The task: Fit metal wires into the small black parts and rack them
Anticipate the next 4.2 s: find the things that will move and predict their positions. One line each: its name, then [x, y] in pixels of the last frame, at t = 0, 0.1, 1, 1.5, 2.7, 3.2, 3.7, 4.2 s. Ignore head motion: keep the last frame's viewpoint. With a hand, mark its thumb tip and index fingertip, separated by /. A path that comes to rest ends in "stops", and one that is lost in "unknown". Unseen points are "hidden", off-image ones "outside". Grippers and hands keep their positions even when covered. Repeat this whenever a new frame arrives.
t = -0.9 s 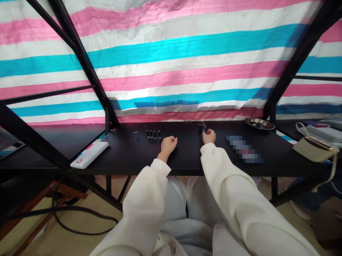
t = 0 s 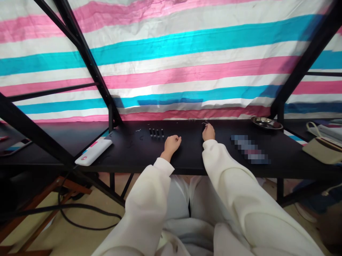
small black cylindrical part: [205, 127] [205, 127] [188, 134] [184, 135] [187, 136] [187, 137] stops
left hand: [180, 138]/[179, 143] [181, 138]/[179, 144] [185, 138]/[184, 131] [186, 136]/[185, 136] [187, 136]/[186, 136] [190, 140]/[190, 138] stops
right hand: [207, 128]/[204, 126] [206, 128]/[204, 126] [189, 133]/[190, 134] [189, 132]/[188, 131] [192, 132]/[188, 131] [190, 132]/[187, 132] [194, 129]/[187, 130] [190, 132]/[186, 130]

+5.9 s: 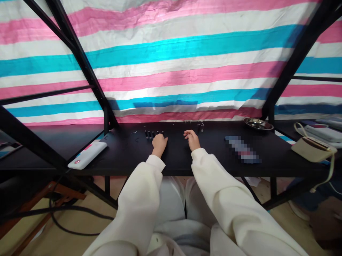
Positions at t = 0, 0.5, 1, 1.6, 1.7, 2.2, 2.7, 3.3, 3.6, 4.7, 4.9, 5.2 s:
small black cylindrical part: [202, 129] [202, 129] [198, 128] [181, 135] stops
left hand: [168, 138]/[164, 139] [178, 139]/[176, 144] [178, 139]/[177, 144] [180, 139]/[179, 131] [180, 139]/[180, 134] [179, 139]/[179, 137] [176, 135]/[176, 133] [179, 137]/[178, 135] [179, 137]/[178, 135] [178, 137]/[178, 141] stops

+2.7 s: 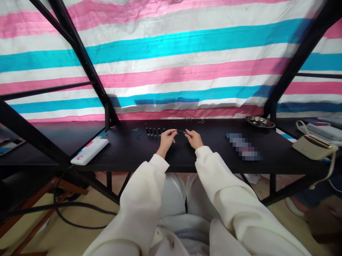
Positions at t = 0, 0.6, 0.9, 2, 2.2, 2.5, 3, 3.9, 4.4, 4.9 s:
small black cylindrical part: [180, 132] [182, 133] [182, 133] [181, 133] [181, 134] [181, 134] [180, 134] [168, 132] stops
left hand: [177, 132]/[176, 131] [180, 134]/[179, 132] [180, 134]/[179, 133] [179, 134]/[179, 138] [179, 134]/[179, 138] [179, 134]/[179, 139] [179, 132]/[178, 137] [153, 129]/[162, 133] [177, 132]/[176, 139] [181, 137]/[178, 144]
right hand: [186, 134]/[184, 130] [189, 134]/[187, 129] [190, 134]/[188, 128] [184, 138]/[185, 125] [184, 139]/[184, 125] [184, 139]/[183, 127] [181, 138]/[179, 134] [168, 136]/[168, 136] [182, 141]/[185, 136] [216, 136]/[222, 128]

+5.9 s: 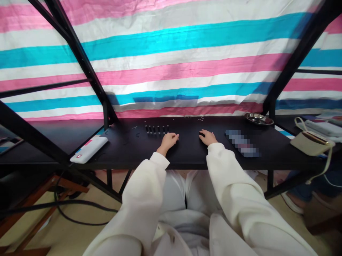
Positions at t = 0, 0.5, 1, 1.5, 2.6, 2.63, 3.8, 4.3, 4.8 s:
small black cylindrical part: [168, 129] [168, 129] [168, 129] [167, 129] [184, 136] stops
left hand: [178, 135]/[178, 141] [178, 135]/[177, 141] [179, 135]/[177, 141] [168, 132]/[164, 124] [185, 138]/[184, 136] [185, 138]/[184, 136] [185, 136]/[183, 136] [184, 135]/[182, 139] [185, 137]/[183, 136]

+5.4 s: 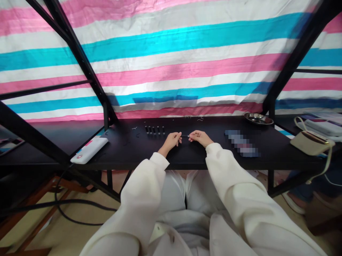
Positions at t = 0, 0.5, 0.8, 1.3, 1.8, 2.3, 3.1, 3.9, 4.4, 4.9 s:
small black cylindrical part: [184, 136] [190, 132] [186, 131] [185, 136] [185, 136] [197, 126] [198, 124] [199, 124] [198, 129] [194, 127]
left hand: [182, 133]/[181, 139] [179, 131]/[179, 136] [183, 135]/[182, 136] [185, 136]/[183, 138] [185, 136]/[185, 136] [183, 134]/[182, 136] [184, 137]/[183, 140] [184, 137]/[183, 141] [174, 131]/[174, 134] [175, 132]/[176, 135]
right hand: [190, 136]/[191, 136] [193, 132]/[195, 132] [191, 134]/[190, 133] [187, 139]/[186, 136] [187, 141]/[187, 140] [192, 129]/[194, 130] [198, 125]/[199, 125] [200, 127]/[200, 127] [200, 130]/[203, 124] [197, 129]/[194, 127]

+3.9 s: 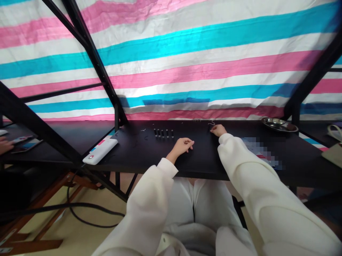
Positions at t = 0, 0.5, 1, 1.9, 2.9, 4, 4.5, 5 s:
small black cylindrical part: [173, 133] [173, 133] [173, 133] [173, 133] [173, 133] [173, 133] [190, 139] [192, 139]
left hand: [194, 142]/[193, 145] [183, 135]/[184, 138] [185, 136]/[186, 140] [187, 138]/[186, 142] [186, 139]/[186, 142] [174, 134]/[174, 131] [192, 139]/[189, 137] [192, 139]/[190, 139]
right hand: [211, 131]/[211, 131] [211, 134]/[214, 128] [207, 133]/[205, 131] [214, 130]/[214, 129] [212, 132]/[212, 131] [202, 136]/[205, 137] [195, 138]/[196, 139] [197, 137]/[200, 139]

